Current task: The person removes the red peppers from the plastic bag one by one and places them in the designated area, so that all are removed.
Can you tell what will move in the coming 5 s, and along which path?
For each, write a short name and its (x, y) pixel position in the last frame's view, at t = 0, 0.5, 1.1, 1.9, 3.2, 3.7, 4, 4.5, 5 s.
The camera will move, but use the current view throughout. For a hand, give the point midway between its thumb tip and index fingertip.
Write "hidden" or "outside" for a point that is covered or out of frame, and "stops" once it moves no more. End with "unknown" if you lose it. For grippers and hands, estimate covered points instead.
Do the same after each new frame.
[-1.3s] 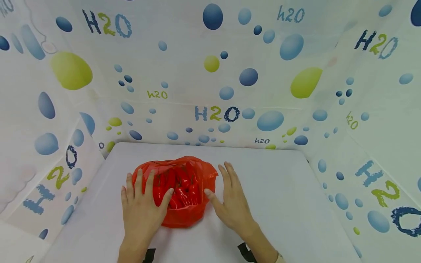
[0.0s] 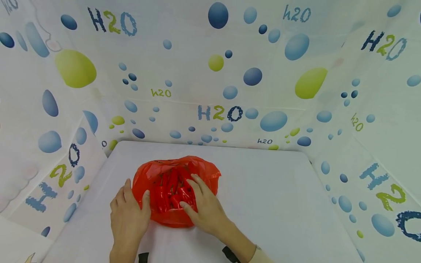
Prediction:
red chili pepper: hidden hidden hidden (197, 194) (197, 192) (196, 188) (196, 186) (198, 180) (208, 172)
left hand: (132, 187) (129, 193) (133, 200) (134, 202) (135, 205) stops
right hand: (179, 192) (179, 192) (185, 194) (193, 205) (194, 195) (193, 192) (192, 190) (195, 184) (204, 176)

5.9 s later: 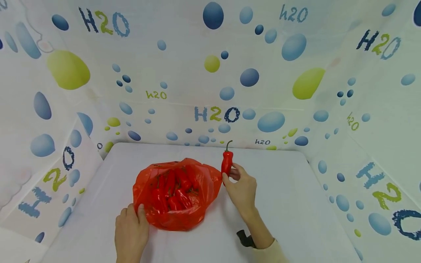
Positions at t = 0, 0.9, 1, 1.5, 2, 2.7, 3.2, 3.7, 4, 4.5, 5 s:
red chili pepper: (227, 164) (239, 165) (239, 165) (242, 165) (243, 167) (240, 168) stops
right hand: (222, 168) (235, 169) (235, 168) (238, 170) (239, 172) (237, 171) (237, 170) (234, 160) (230, 156) (216, 162) (197, 180)

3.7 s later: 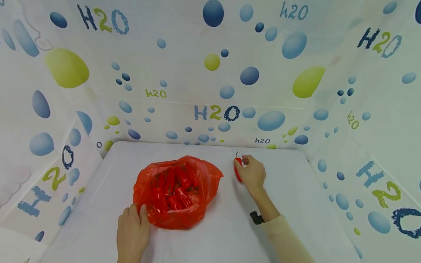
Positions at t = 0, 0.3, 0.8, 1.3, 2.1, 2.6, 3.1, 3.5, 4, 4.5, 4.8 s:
red chili pepper: (184, 197) (184, 197) (184, 197) (184, 197) (184, 197) (184, 199) (185, 201) (186, 200) (186, 200) (189, 191) (190, 188)
right hand: (234, 159) (230, 155) (216, 161) (198, 179) (183, 196) (184, 200) (182, 205) (185, 207) (186, 206) (189, 197) (191, 195)

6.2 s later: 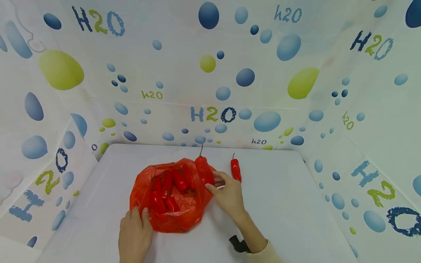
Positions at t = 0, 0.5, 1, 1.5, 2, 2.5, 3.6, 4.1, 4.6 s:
red chili pepper: (205, 172) (216, 166) (227, 163) (236, 163) (241, 163) (244, 164) (244, 168) stops
right hand: (203, 179) (214, 172) (225, 168) (232, 167) (238, 168) (240, 169) (242, 173) (243, 175) (245, 176)

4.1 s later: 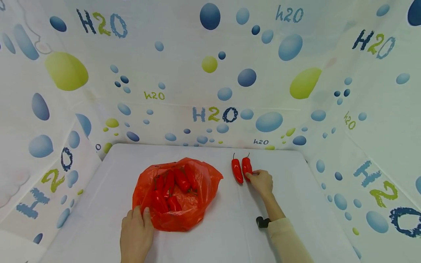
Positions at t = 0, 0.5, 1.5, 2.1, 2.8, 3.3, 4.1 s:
right hand: (245, 174) (246, 175) (245, 172) (237, 164) (214, 172) (193, 185) (176, 208)

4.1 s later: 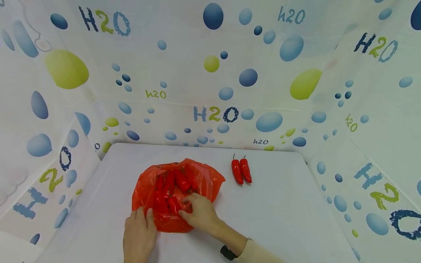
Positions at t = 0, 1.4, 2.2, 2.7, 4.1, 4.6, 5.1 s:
red chili pepper: (175, 205) (179, 205) (181, 194) (186, 186) (227, 166) (241, 164) (250, 164)
right hand: (175, 208) (177, 210) (179, 199) (184, 191) (222, 170) (237, 166) (246, 166)

